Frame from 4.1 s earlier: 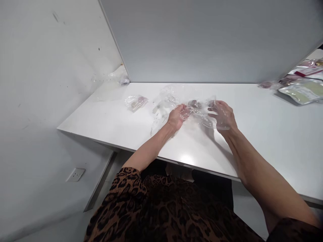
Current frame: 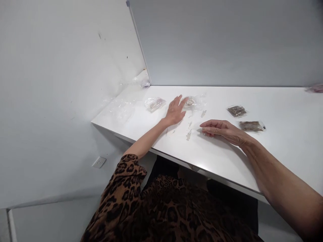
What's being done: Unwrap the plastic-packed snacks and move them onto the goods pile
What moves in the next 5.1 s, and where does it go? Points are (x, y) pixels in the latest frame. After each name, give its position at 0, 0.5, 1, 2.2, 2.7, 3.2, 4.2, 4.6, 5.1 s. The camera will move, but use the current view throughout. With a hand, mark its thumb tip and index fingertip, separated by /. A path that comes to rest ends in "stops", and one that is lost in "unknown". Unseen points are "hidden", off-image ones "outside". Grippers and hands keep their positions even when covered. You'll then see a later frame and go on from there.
crinkled clear plastic wrap: (193, 103) (205, 102) (216, 109) (208, 134) (211, 121) (222, 124) (249, 109) (260, 107) (235, 94)
round tan snack packet: (190, 102) (204, 107) (210, 113) (208, 124) (208, 113) (216, 118) (214, 122) (213, 120) (221, 126)
left hand: (185, 110)/(186, 99) (203, 100)/(200, 102) (209, 105)/(205, 108) (208, 106)/(214, 109) (216, 113)/(213, 106) (217, 107)/(218, 108) (223, 118)/(226, 116) (211, 111)/(215, 110) (219, 114)/(229, 119)
right hand: (204, 129)/(200, 128) (212, 113)/(212, 110) (234, 102)/(235, 111) (221, 114)/(225, 113) (260, 92)/(246, 102) (227, 104)/(231, 110) (275, 87)/(263, 95) (303, 101)/(302, 90) (260, 53)/(256, 66)

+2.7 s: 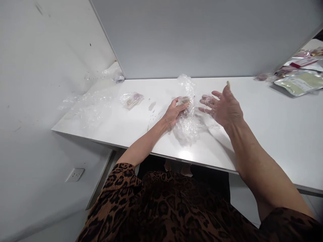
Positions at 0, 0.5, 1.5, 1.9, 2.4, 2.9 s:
crinkled clear plastic wrap: (187, 113) (196, 115) (214, 99) (223, 97) (201, 86) (229, 98)
round tan snack packet: (184, 106) (192, 110) (190, 114) (189, 112) (196, 117) (182, 114)
left hand: (191, 105)/(188, 99) (191, 99)/(193, 100) (198, 109)/(200, 107) (186, 103)/(190, 102) (194, 105)/(202, 109) (184, 102)/(181, 103)
right hand: (224, 82)/(214, 93) (200, 95)/(203, 101) (236, 77)/(227, 85) (255, 89)/(253, 79) (222, 43)/(220, 56) (284, 77)/(294, 79)

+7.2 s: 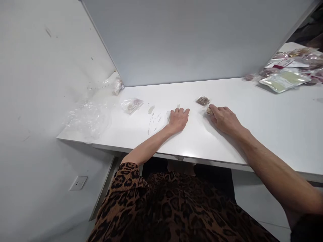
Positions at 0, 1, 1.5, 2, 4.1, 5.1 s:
squarish brown snack packet: (203, 101) (213, 96) (299, 78) hidden hidden hidden
round tan snack packet: (208, 111) (214, 94) (298, 77) hidden hidden hidden
left hand: (186, 116)/(187, 111) (173, 109)/(178, 105) (179, 108)/(182, 104) (183, 106)/(184, 103) (196, 114)/(196, 108) (138, 110)/(133, 103)
right hand: (211, 116)/(209, 109) (207, 96)/(211, 98) (300, 61)/(276, 71) (257, 65)/(250, 71) unknown

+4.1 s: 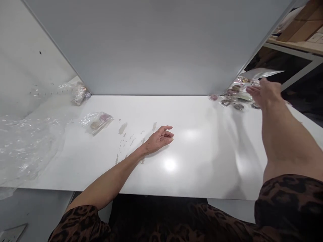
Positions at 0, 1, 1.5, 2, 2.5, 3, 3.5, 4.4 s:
smooth clear plastic wrap: (97, 122) (102, 123) (139, 117) (178, 125) (174, 125) (171, 119) (167, 118) (134, 103)
round yellow snack packet: (94, 125) hidden hidden hidden hidden (167, 148) (167, 159) (167, 159)
round pink snack packet: (104, 118) hidden hidden (179, 128) (175, 126) (173, 127) (164, 125) (158, 139)
left hand: (173, 139)/(173, 129) (106, 129)/(99, 119) (129, 119)/(131, 123) (170, 128)/(166, 122) (164, 128)/(168, 118) (148, 120)/(158, 114) (134, 116)/(144, 105) (97, 118)/(98, 100)

